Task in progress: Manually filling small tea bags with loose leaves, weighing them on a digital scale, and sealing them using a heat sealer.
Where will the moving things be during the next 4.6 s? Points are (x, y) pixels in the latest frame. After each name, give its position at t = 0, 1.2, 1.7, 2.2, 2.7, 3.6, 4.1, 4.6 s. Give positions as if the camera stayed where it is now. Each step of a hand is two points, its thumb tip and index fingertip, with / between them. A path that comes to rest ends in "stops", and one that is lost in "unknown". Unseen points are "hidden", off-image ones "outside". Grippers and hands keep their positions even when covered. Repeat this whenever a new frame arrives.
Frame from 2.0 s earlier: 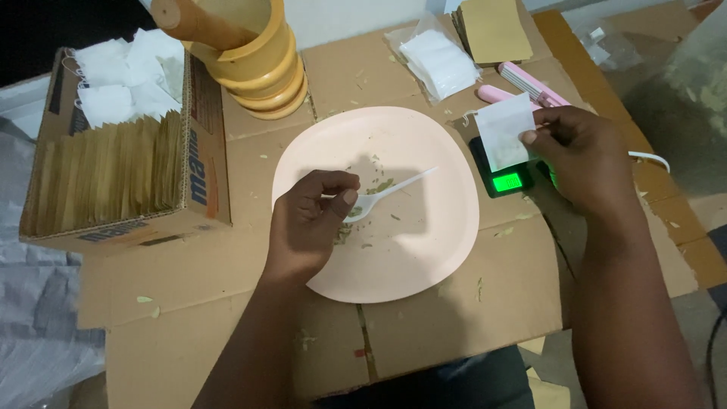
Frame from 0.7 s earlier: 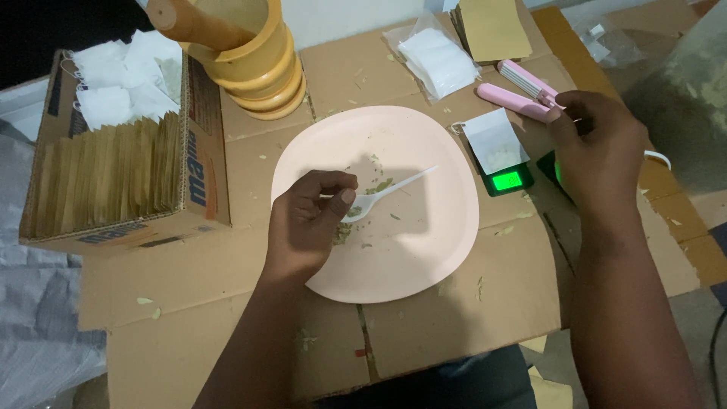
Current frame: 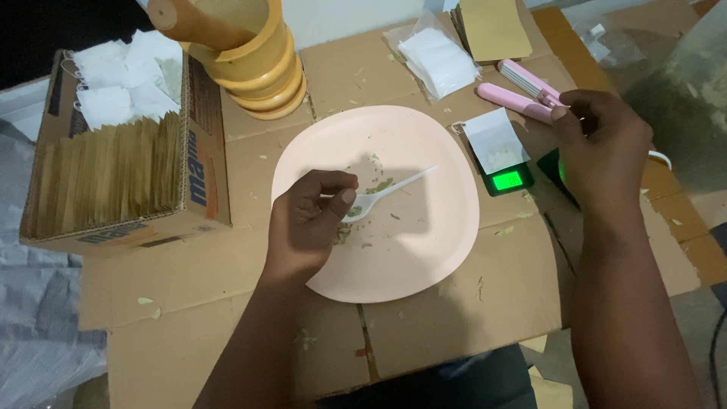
white filled tea bag: (495, 141) (495, 141) (495, 141) (495, 141) (495, 141) (495, 141) (495, 146) (488, 125)
right hand: (560, 111)/(561, 97) (560, 111)/(562, 97) (560, 110)/(559, 98) (560, 110)/(560, 97) (560, 112)/(559, 99) (547, 109)/(544, 99) (483, 109)/(477, 106) (481, 93)/(488, 103)

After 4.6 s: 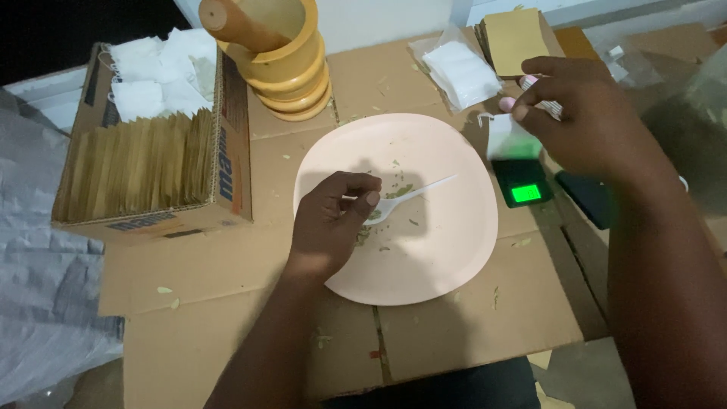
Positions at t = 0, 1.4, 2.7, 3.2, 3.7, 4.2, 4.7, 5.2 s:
white filled tea bag: (512, 137) (383, 206) (365, 186) (369, 185) (371, 203) (376, 204) stops
pink heat sealer: (545, 107) (545, 107) (555, 113) (451, 136) (393, 181) (397, 180) stops
left hand: (374, 195)/(377, 187) (386, 213)/(390, 188) (346, 182)/(344, 177) (350, 182)/(347, 174) (353, 179)/(353, 170) (358, 183)/(359, 171) (361, 185)/(362, 176) (363, 185)/(364, 176)
right hand: (508, 107)/(513, 117) (410, 181)/(396, 182) (561, 139)/(570, 130) (479, 173)/(465, 115) (417, 199)/(417, 162) (420, 194)/(421, 167) (421, 192)/(422, 168) (427, 188)/(425, 166)

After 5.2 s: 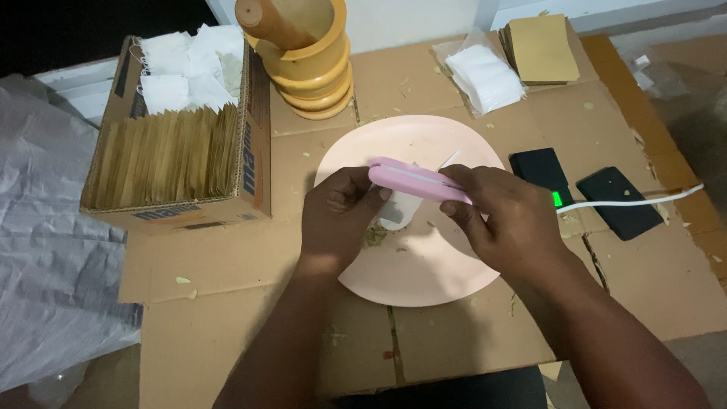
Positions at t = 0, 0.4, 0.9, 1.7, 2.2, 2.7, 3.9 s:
white filled tea bag: (399, 206) (400, 202) (404, 184) stops
pink heat sealer: (425, 182) (426, 182) (440, 174) stops
left hand: (384, 186)/(384, 176) (381, 189)/(381, 174) (346, 174)/(351, 162) (325, 171)/(330, 158) (328, 170)/(332, 158) stops
right hand: (449, 192)/(448, 169) (449, 188)/(448, 166) (457, 182)/(458, 157) stops

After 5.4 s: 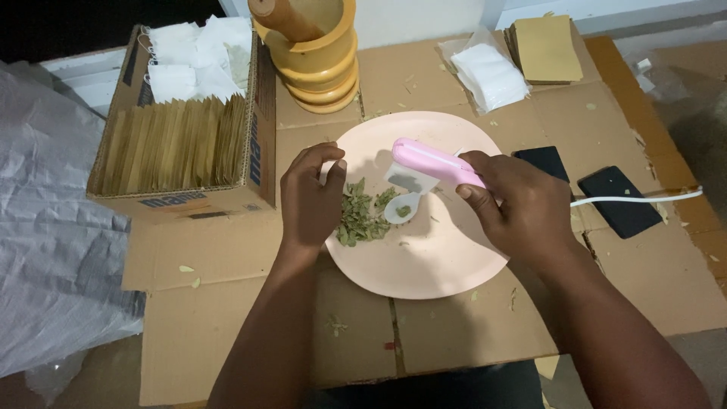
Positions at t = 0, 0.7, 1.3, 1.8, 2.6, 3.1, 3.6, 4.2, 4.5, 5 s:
white filled tea bag: (410, 178) (409, 178) (407, 187) (407, 194) (390, 170) (392, 171) (407, 180) (402, 225) (372, 291) (380, 287)
pink heat sealer: (445, 165) (445, 166) (439, 171) (437, 171) (584, 123) (579, 128) (592, 126) stops
left hand: (338, 163)/(343, 153) (337, 161)/(340, 150) (397, 178)/(393, 161) (384, 180)/(384, 173) (368, 170)/(373, 168) (370, 169)/(373, 170) (379, 174)/(384, 174) (357, 154)/(368, 155) (341, 156)/(348, 151) (342, 158)/(348, 153)
right hand: (461, 176)/(465, 152) (462, 176)/(463, 153) (460, 181)/(461, 155) (459, 182)/(463, 149) (590, 142)/(601, 130) (580, 153)/(597, 145) (440, 175)/(433, 143) (424, 213)/(414, 198) (381, 269)/(369, 263) (395, 256)/(389, 244)

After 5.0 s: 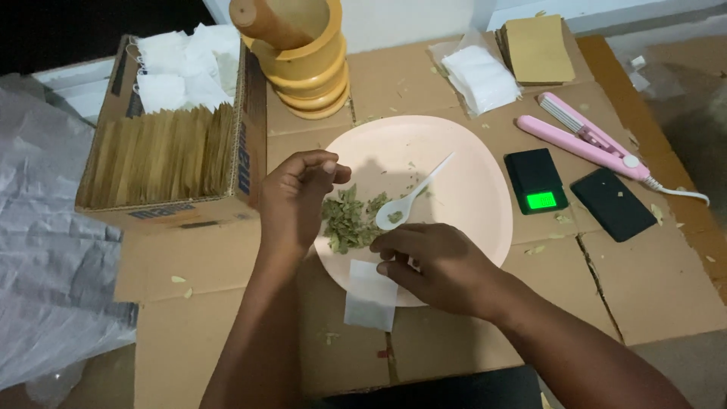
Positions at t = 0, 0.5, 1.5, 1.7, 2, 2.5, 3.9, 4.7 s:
brown paper envelope: (537, 49) (542, 41) (532, 28) (435, 103) (376, 163) (373, 164) (365, 186) (364, 189)
left hand: (331, 166)/(337, 160) (331, 164)/(336, 158) (333, 166)/(337, 159) (339, 170)/(327, 137) (357, 183)/(331, 144) (357, 176)/(335, 139) (375, 183)/(365, 152) (367, 180)/(365, 159)
right hand: (386, 263)/(380, 251) (543, 83)/(546, 61) (587, 28)/(579, 19) (498, 87)/(493, 71) (426, 148)/(424, 129) (424, 159)/(434, 132) (392, 188)/(406, 176) (388, 187)/(401, 168)

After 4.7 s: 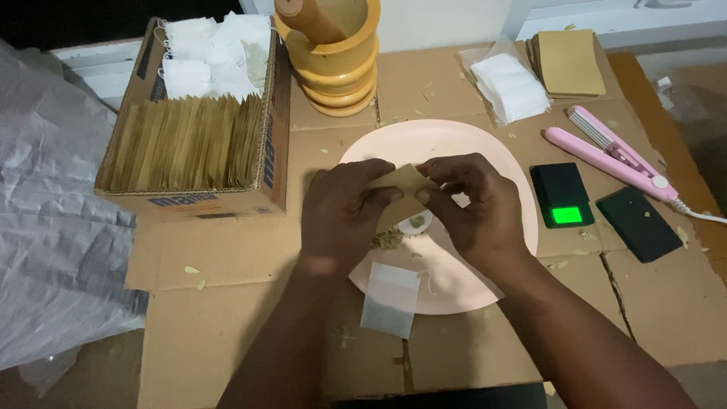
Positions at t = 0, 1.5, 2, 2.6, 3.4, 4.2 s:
brown paper envelope: (399, 193) (397, 206) (394, 201) (399, 194) (416, 183) (408, 190)
left hand: (393, 183)/(393, 162) (398, 183)/(396, 165) (388, 177)/(380, 158) (395, 187)/(391, 160) (392, 186)/(392, 173) (348, 180)/(366, 168)
right hand: (415, 192)/(430, 174) (418, 187)/(424, 178) (418, 190)/(417, 177) (415, 197)/(424, 191) (425, 210)/(456, 216) (427, 207)/(435, 146)

